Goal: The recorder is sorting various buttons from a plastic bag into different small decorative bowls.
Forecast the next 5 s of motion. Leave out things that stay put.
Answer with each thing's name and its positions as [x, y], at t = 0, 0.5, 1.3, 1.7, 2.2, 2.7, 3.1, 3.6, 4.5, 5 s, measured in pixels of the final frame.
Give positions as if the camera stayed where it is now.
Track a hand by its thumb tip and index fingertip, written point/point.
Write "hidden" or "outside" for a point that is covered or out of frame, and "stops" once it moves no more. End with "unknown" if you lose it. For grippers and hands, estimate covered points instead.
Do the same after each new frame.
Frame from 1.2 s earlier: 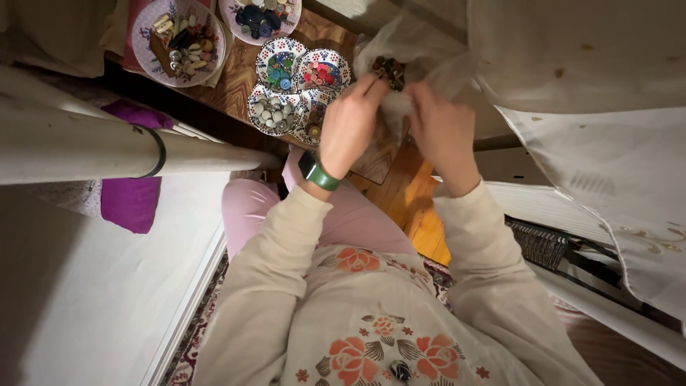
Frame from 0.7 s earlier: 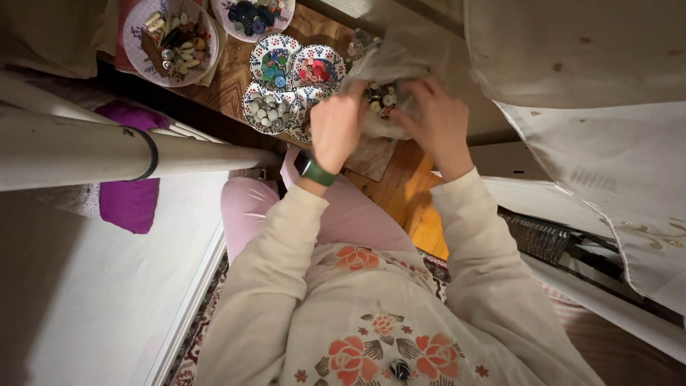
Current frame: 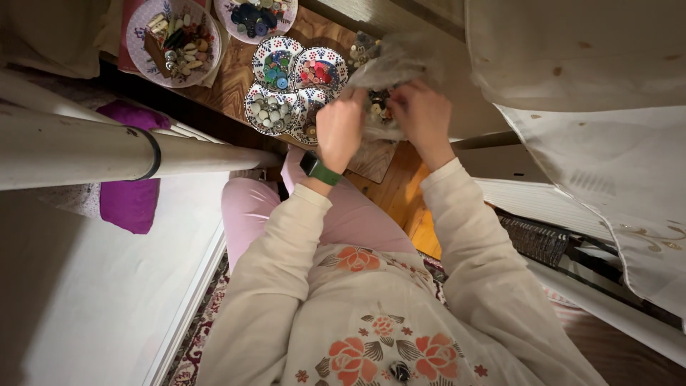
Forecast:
round white button: hidden [390, 123] hidden hidden outside stops
round cream button: hidden hidden hidden hidden hidden [390, 114] [328, 62] hidden hidden hidden
left hand: [353, 110]/[359, 96] [376, 119]/[389, 118] outside outside [349, 71]/[342, 72] [388, 119]/[387, 111] [321, 66]/[322, 60] outside [366, 92]/[359, 92] [365, 127]/[359, 125]
right hand: [391, 103]/[395, 101] [398, 124]/[396, 115] [406, 132]/[408, 121] [386, 109]/[390, 99] [377, 112]/[378, 106] [398, 117]/[396, 107] [402, 119]/[404, 107] [409, 116]/[412, 105] [373, 103]/[376, 93] [395, 99]/[394, 90]

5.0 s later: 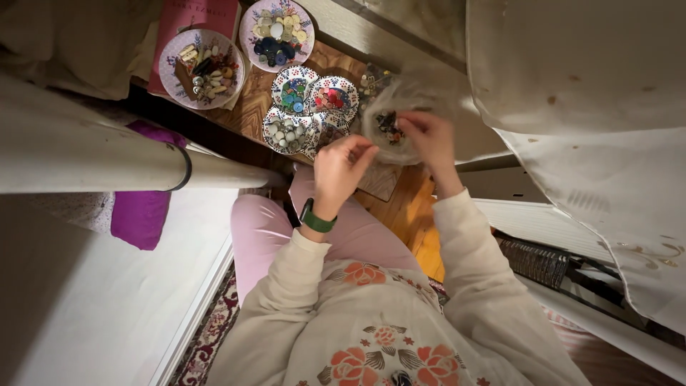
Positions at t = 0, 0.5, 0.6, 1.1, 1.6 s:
left hand: [375, 147]/[369, 145] [383, 163]/[383, 158] [380, 165]/[381, 161] [210, 76]/[206, 76] [249, 77]/[237, 70]
right hand: [402, 122]/[401, 114] [394, 158]/[393, 147] [392, 160]/[390, 149] [414, 156]/[419, 145] [403, 134]/[399, 127]

